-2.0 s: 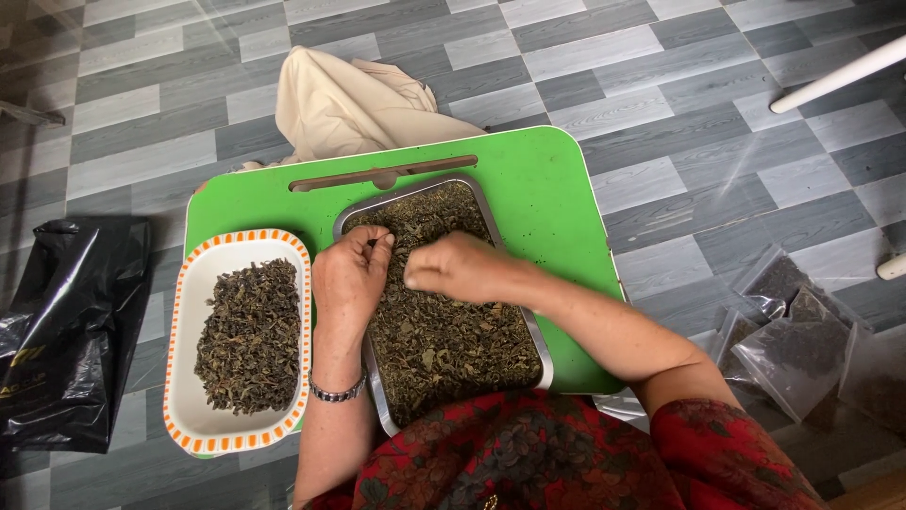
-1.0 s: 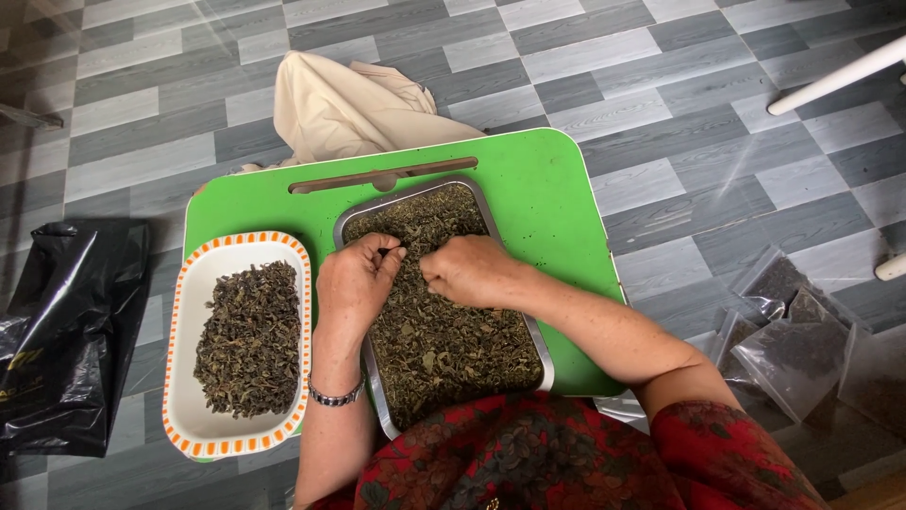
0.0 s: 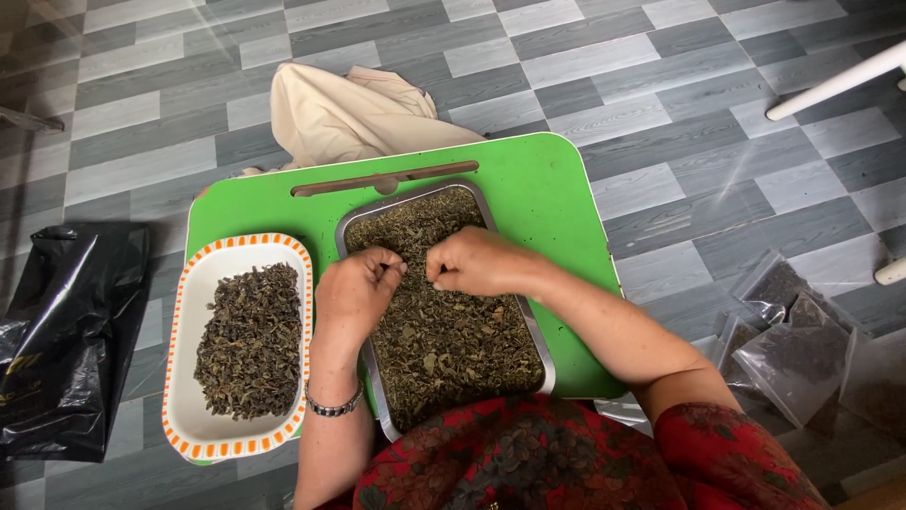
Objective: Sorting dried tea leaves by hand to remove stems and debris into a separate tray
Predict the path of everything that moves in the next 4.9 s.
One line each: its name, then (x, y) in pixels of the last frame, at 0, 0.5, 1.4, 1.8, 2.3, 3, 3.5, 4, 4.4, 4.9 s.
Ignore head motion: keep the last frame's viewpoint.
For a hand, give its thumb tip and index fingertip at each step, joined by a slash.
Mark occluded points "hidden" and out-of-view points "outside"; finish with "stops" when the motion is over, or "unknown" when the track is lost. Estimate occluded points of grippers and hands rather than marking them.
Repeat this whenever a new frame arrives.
small handful of tea stems and leaf bits: hidden hidden (465, 230) (467, 228) hidden hidden hidden (462, 225) (317, 246) hidden
left hand: (399, 270)/(405, 267) (389, 256)/(394, 257) (367, 241)/(371, 267) (370, 229)/(391, 251) (380, 239)/(389, 262) (398, 243)/(400, 251) (497, 474)/(452, 468) (303, 438)/(281, 385) (181, 325)/(227, 321) (243, 380)/(243, 345)
right hand: (439, 284)/(431, 285) (439, 291)/(433, 293) (445, 202)/(451, 218) (445, 189)/(453, 219) (434, 255)/(416, 256) (439, 241)/(438, 244) (434, 217)/(425, 224) (437, 203)/(423, 212) (291, 189)/(273, 221) (383, 170)/(402, 165)

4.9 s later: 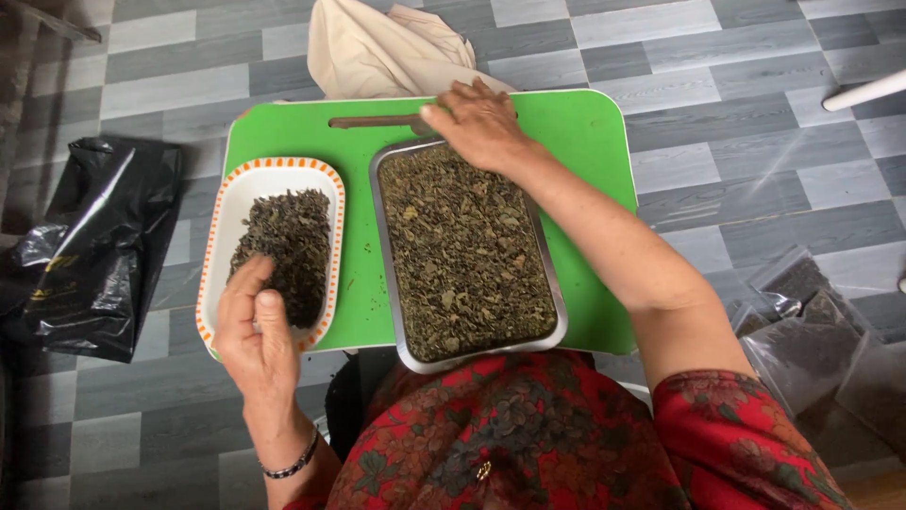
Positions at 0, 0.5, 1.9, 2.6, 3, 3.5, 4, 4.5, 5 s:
metal tray of dried tea leaves: (466, 251) (473, 277) (467, 265) (459, 267) (460, 264) stops
green lap table: (428, 224) (428, 224) (423, 245) (419, 253) stops
left hand: (268, 290)/(269, 259) (408, 244)/(409, 231) (212, 325)/(232, 324) (469, 227)/(466, 235) (514, 229)/(501, 217) (434, 197)/(450, 189) (417, 186)/(435, 174) (415, 184)/(434, 173) (398, 199)/(406, 187)
right hand: (419, 106)/(435, 106) (461, 149)/(479, 178) (500, 144)/(506, 175) (521, 138)/(482, 145) (517, 136)/(482, 146) (508, 136)/(486, 142) (457, 218)/(452, 219) (459, 226)/(449, 220) (463, 198)/(457, 198)

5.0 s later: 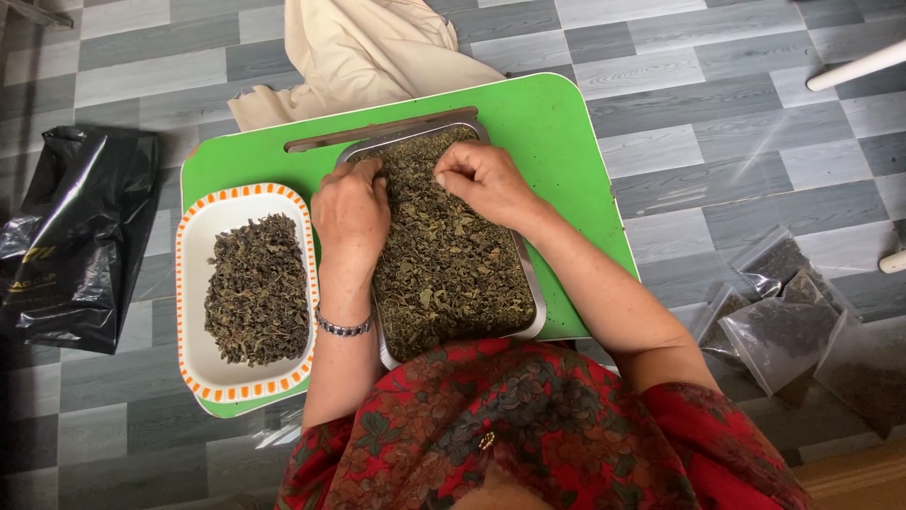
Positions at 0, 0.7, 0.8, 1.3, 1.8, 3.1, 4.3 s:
left hand: (376, 182)/(384, 169) (354, 181)/(376, 167) (357, 183)/(382, 169) (359, 178)/(382, 166) (368, 181)/(386, 171) (397, 190)/(407, 181) (414, 211)/(412, 183)
right hand: (441, 179)/(435, 179) (435, 155)/(425, 154) (420, 162)/(409, 159) (418, 163)/(402, 155) (425, 147)/(419, 146) (428, 187)/(415, 189) (440, 188)/(429, 191)

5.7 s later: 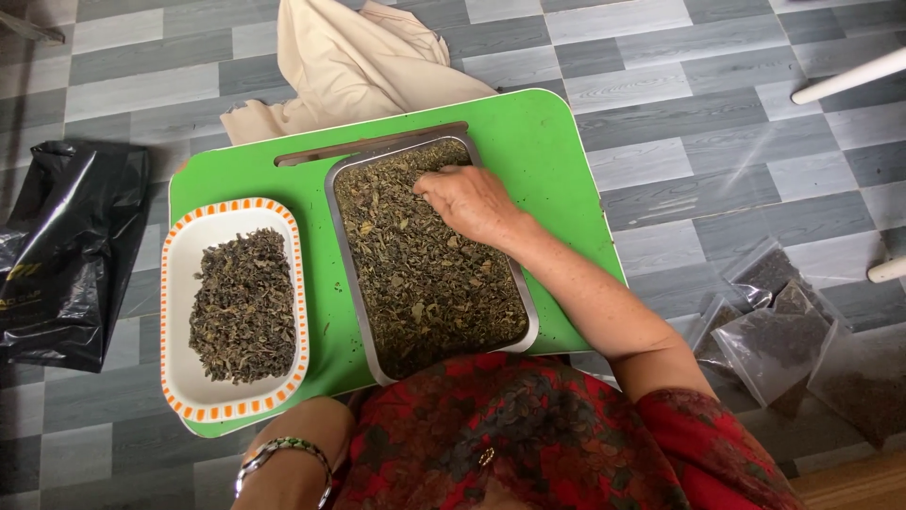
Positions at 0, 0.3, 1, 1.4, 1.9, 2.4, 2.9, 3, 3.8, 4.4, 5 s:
right hand: (430, 191)/(416, 197) (424, 193)/(404, 191) (430, 197)/(419, 197) (440, 185)/(432, 188) (424, 194)/(408, 192) (428, 197)/(420, 200) (439, 182)/(436, 189) (439, 184)/(436, 192) (440, 182)/(436, 184) (436, 188)/(430, 188) (451, 186)/(440, 183)

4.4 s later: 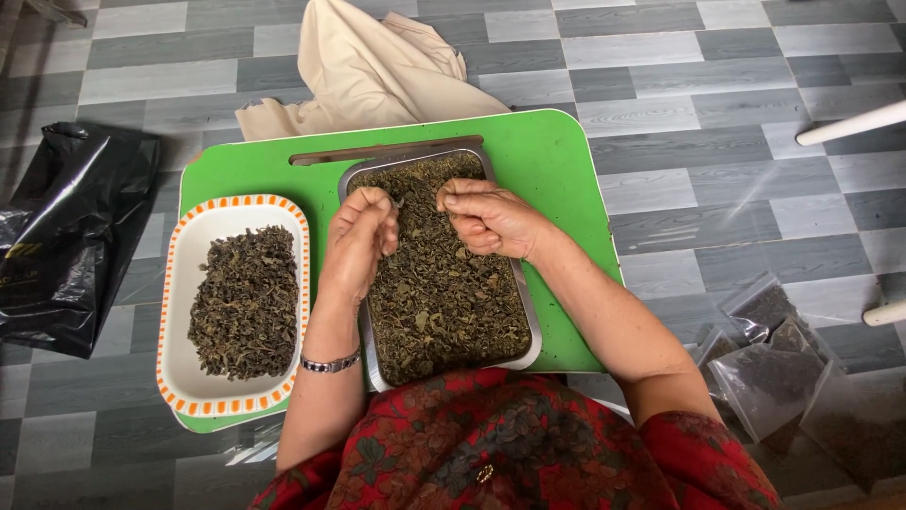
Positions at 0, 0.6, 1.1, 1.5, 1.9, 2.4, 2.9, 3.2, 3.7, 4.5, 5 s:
left hand: (383, 205)/(386, 205) (383, 211)/(378, 201) (371, 189)/(399, 189) (344, 186)/(398, 182) (415, 208)/(420, 211) (420, 249)/(420, 227) (394, 224)/(396, 212) (383, 213)/(386, 208) (397, 225)/(397, 224) (363, 218)/(345, 198) (358, 218)/(336, 201)
right hand: (449, 199)/(443, 199) (464, 198)/(453, 194) (458, 235)/(446, 238) (454, 242)/(446, 237) (454, 204)/(451, 211) (469, 194)/(454, 192) (430, 226)/(417, 219) (429, 227)/(418, 225) (447, 212)/(439, 213) (451, 218)/(445, 224) (452, 216)/(444, 217)

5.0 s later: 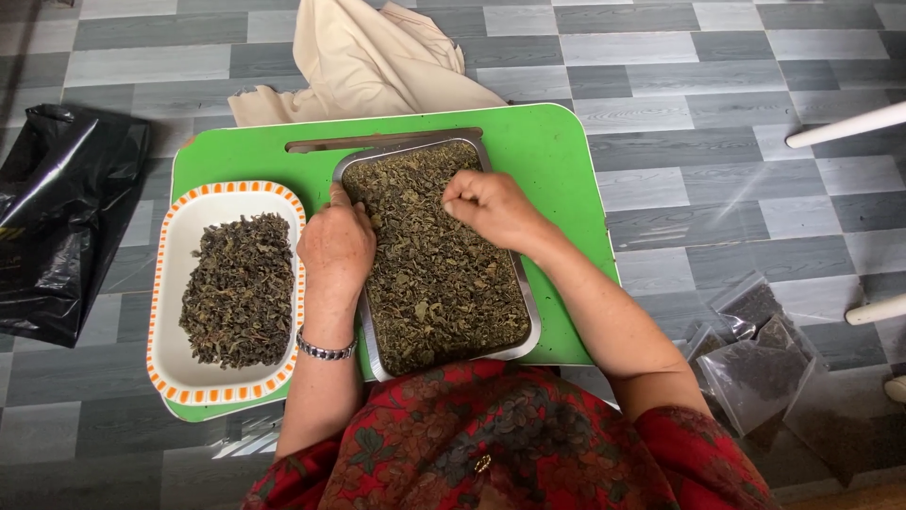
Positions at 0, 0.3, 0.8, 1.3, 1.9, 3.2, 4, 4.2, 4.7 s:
left hand: (359, 207)/(336, 190) (374, 214)/(359, 197) (371, 297)/(344, 270) (376, 312)/(350, 283) (373, 313)/(361, 302) (399, 195)/(409, 196) (380, 200)/(385, 190) stops
right hand: (454, 207)/(446, 208) (454, 192)/(451, 190) (454, 193)/(449, 182) (454, 179)/(442, 182) (455, 171)/(446, 186) (427, 219)/(423, 225) (450, 211)/(436, 206) (425, 245)/(410, 241) (427, 235)/(423, 238)

